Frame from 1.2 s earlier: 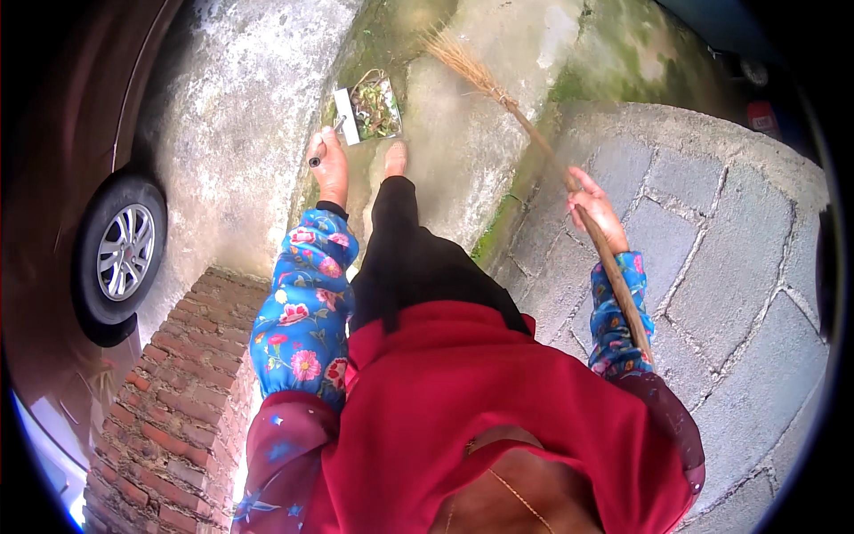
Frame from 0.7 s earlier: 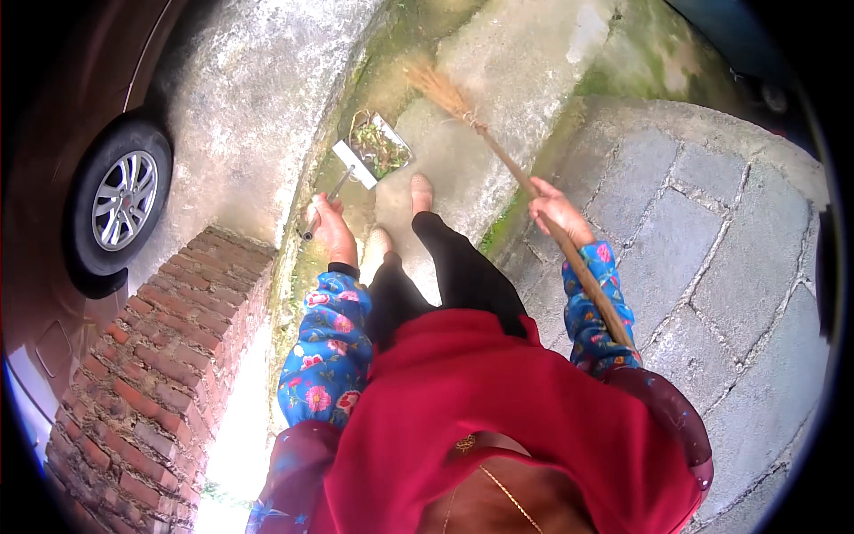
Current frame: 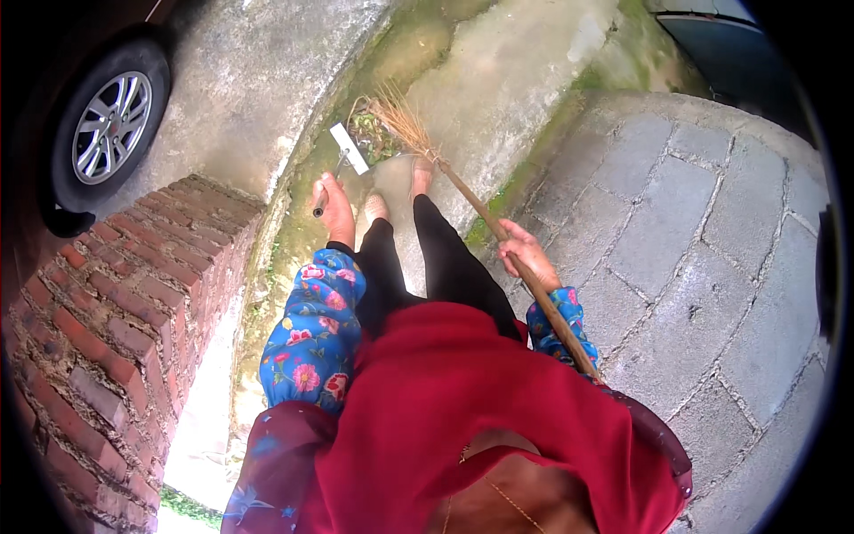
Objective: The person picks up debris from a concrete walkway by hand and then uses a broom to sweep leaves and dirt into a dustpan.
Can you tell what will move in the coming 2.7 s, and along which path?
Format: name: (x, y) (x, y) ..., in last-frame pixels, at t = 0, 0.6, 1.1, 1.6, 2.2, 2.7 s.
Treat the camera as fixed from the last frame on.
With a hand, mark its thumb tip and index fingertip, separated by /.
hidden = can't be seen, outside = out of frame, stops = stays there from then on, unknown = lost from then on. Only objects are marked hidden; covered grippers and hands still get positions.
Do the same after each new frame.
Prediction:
straw broom with wooden handle: (486, 215) (484, 168) (469, 195) (425, 302) (288, 407) (210, 431)
long-handled metal dustpan: (364, 143) (325, 189) (315, 215) (296, 283) (274, 407) (230, 432)
left hand: (325, 173)/(334, 182) (301, 241)/(308, 235) (318, 239)/(318, 239) (309, 298)/(314, 301) (290, 454)/(292, 443) (267, 486)/(268, 480)
right hand: (505, 245)/(501, 222) (487, 181)/(482, 158) (493, 222)/(485, 193) (455, 329)/(449, 298) (298, 417)/(284, 398) (216, 433)/(209, 423)

